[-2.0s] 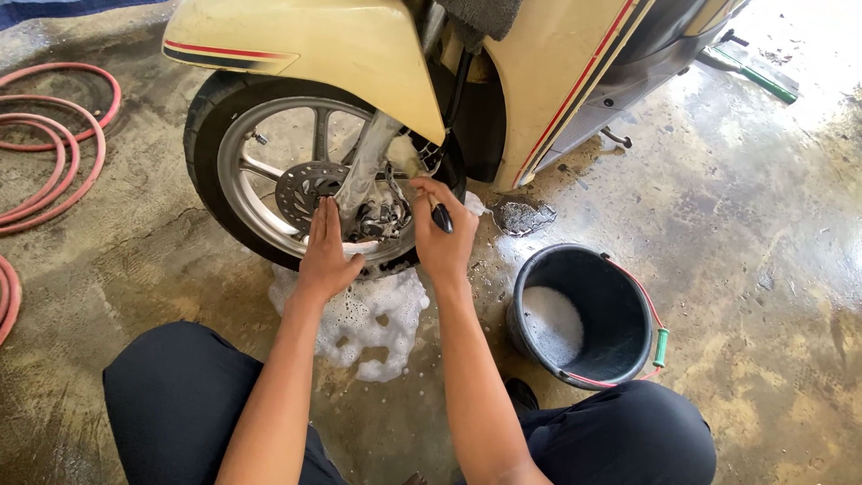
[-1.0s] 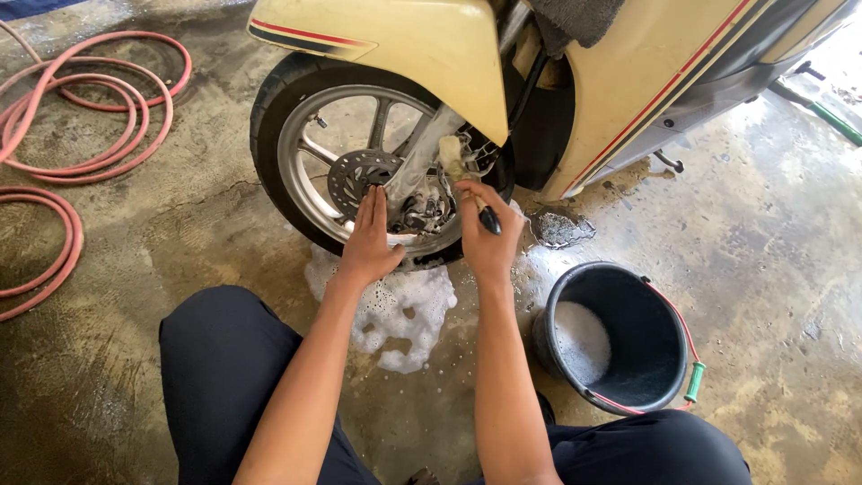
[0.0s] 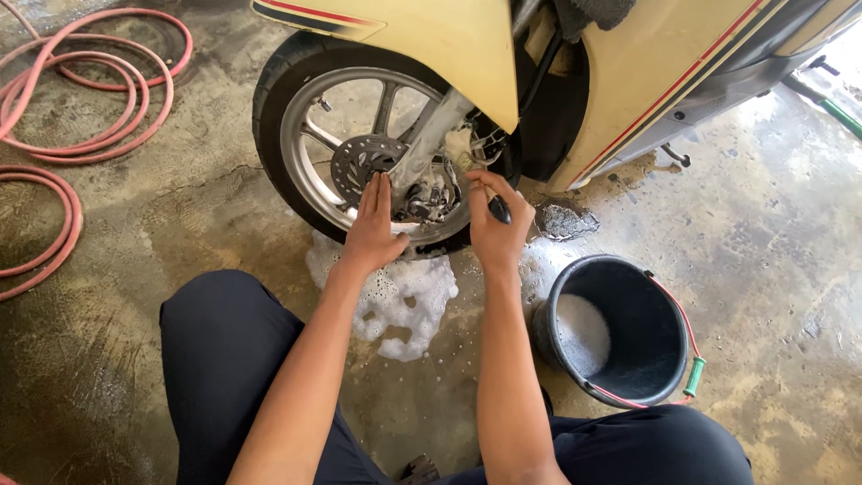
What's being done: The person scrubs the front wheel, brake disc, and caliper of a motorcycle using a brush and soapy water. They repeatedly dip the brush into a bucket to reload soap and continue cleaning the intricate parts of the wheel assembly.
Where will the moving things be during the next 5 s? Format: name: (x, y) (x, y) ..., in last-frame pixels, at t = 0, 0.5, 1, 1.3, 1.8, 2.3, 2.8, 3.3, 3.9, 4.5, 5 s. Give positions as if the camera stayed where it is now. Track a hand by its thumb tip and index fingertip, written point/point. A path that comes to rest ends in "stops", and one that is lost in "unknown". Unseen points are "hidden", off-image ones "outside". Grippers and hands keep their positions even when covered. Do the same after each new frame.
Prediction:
right hand: (479, 187)/(466, 178) (482, 186)/(470, 175) (474, 188)/(463, 173) (485, 184)/(472, 172) (482, 185)/(470, 172) (486, 185)/(473, 170) (479, 185)/(468, 174) (473, 187)/(462, 175) (489, 187)/(478, 172) (488, 183)/(474, 164) (493, 180)/(481, 163)

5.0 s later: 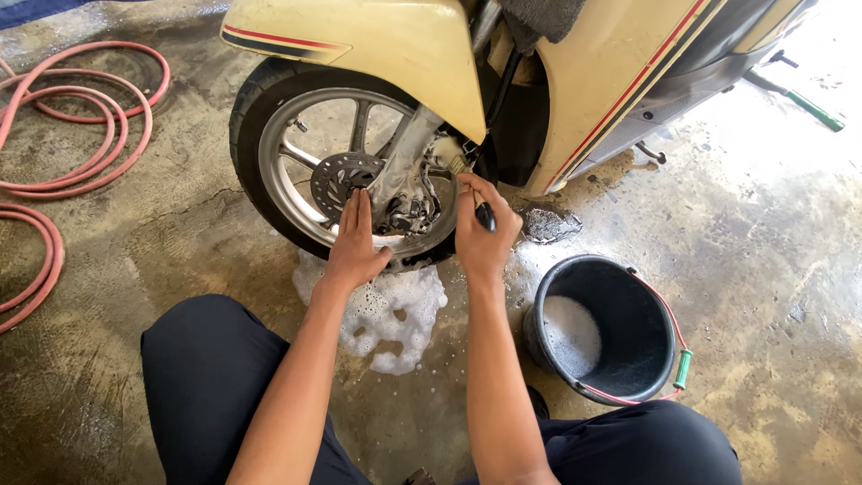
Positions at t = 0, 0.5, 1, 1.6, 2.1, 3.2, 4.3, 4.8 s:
paintbrush with black-tipped handle: (469, 186) (461, 190) (463, 193) (498, 172) (477, 185) (554, 318) (604, 276) (499, 246)
left hand: (388, 244)/(365, 189) (388, 246)/(366, 192) (387, 245)/(367, 191) (387, 244)/(363, 190) (390, 242)/(368, 182) (468, 290)/(490, 252) (452, 274)/(468, 226) (408, 242)/(415, 197)
right hand: (469, 192)/(455, 177) (464, 198)/(453, 185) (468, 197)/(453, 183) (495, 186)/(491, 167) (480, 193)/(468, 179) (553, 317)/(553, 313) (597, 277)/(596, 266) (498, 255)/(487, 240)

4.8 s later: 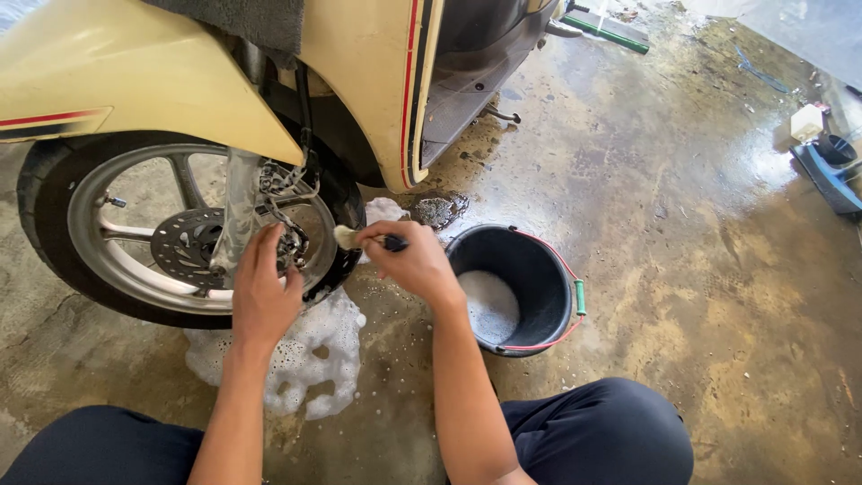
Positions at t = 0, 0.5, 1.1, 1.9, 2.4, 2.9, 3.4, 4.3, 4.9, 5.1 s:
paintbrush with black-tipped handle: (369, 240) (325, 219) (338, 198) (308, 211) (319, 213) (321, 209) (313, 218) stops
left hand: (291, 265)/(282, 218) (260, 280)/(221, 239) (269, 264)/(233, 224) (273, 264)/(241, 224) (269, 266)/(237, 228) (276, 270)/(239, 228) stops
right hand: (370, 248)/(357, 238) (317, 228)/(313, 216) (341, 205)/(332, 198) (309, 222)/(293, 214) (320, 214)/(305, 205) (320, 211)/(301, 199) (316, 219)/(293, 211) (307, 225)/(285, 221) (314, 218)/(294, 214) (310, 221)/(291, 216)

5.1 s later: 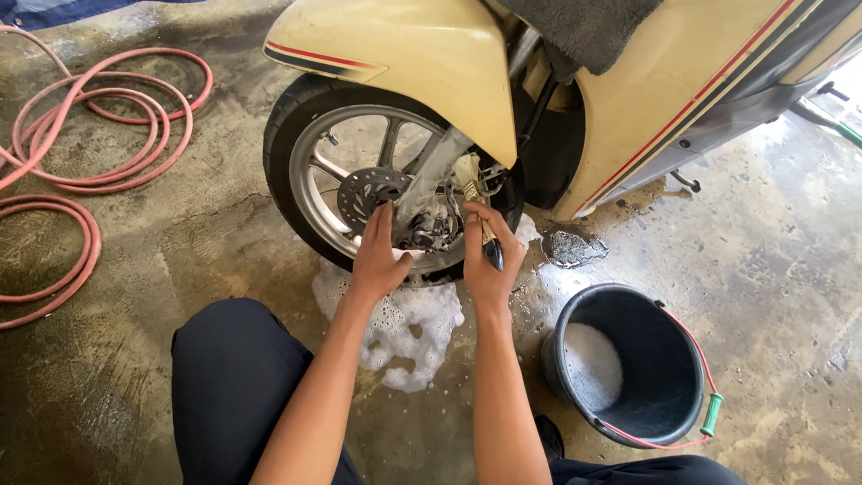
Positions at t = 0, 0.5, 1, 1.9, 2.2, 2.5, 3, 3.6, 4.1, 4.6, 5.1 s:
paintbrush with black-tipped handle: (480, 213) (481, 212) (478, 208) (494, 211) (483, 208) (480, 210) (479, 209) (491, 205) (484, 207) (482, 207) (499, 211)
right hand: (474, 219)/(461, 209) (476, 215)/(464, 205) (473, 211)/(465, 192) (496, 215)/(482, 197) (480, 218)/(465, 204) (477, 217)/(464, 207) (476, 219)/(462, 203) (491, 213)/(476, 195) (481, 215)/(465, 198) (483, 215)/(467, 199) (500, 217)/(487, 202)

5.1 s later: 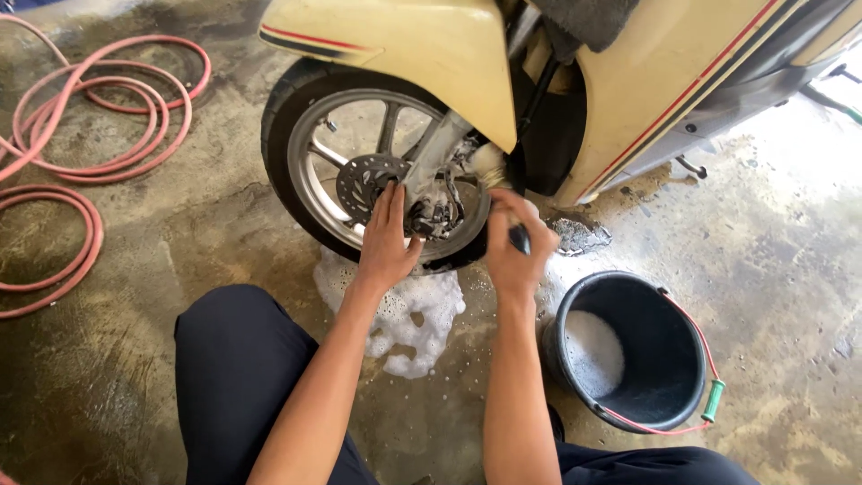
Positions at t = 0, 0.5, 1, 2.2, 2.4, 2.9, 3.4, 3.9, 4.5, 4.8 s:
paintbrush with black-tipped handle: (502, 199) (490, 202) (478, 208) (442, 232) (463, 222) (494, 238) (602, 270) (577, 349) (619, 326) (635, 293)
left hand: (416, 235)/(402, 183) (424, 236)/(415, 181) (417, 244)/(411, 188) (404, 240)/(391, 187) (407, 250)/(393, 199) (412, 229)/(399, 192) (499, 268)/(508, 233) (522, 314)/(535, 298) (510, 298)/(527, 257) (509, 289)/(526, 247)
right hand: (503, 205)/(490, 190) (489, 211)/(476, 191) (474, 216)/(461, 209) (447, 234)/(432, 222) (460, 227)/(450, 215) (500, 244)/(487, 235) (599, 273)/(595, 265) (576, 342)/(578, 336) (610, 325)/(615, 318) (627, 292)/(633, 280)

